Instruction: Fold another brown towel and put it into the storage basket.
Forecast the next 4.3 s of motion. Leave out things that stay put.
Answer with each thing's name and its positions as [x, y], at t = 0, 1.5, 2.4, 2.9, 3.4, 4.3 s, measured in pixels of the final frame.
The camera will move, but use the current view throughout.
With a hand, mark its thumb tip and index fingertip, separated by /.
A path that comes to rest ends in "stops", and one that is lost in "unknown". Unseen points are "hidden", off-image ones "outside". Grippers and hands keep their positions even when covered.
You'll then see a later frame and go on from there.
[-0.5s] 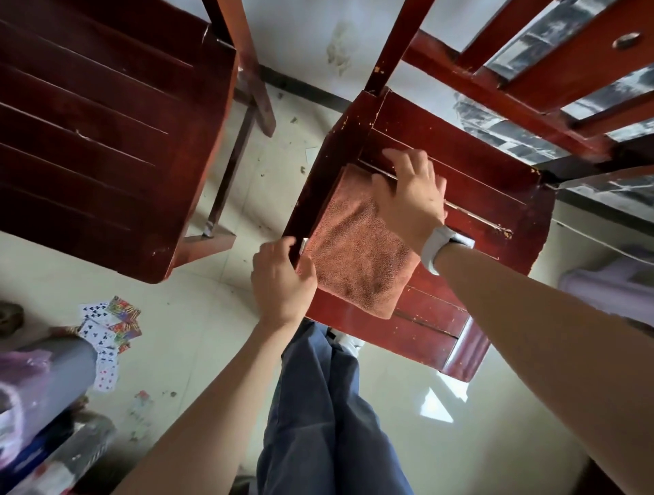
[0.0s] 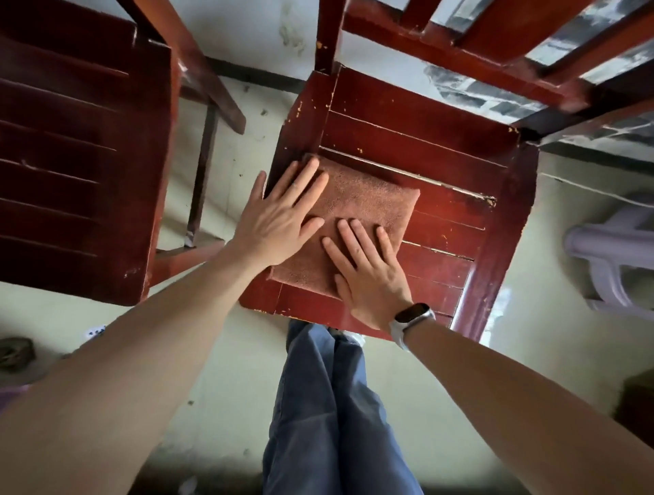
brown towel: [344, 227] [383, 244] outside outside outside outside
left hand: [319, 220]/[320, 174] [353, 198]/[332, 182] outside outside outside outside
right hand: [338, 275]/[329, 237] [432, 260]/[423, 262] outside outside outside outside

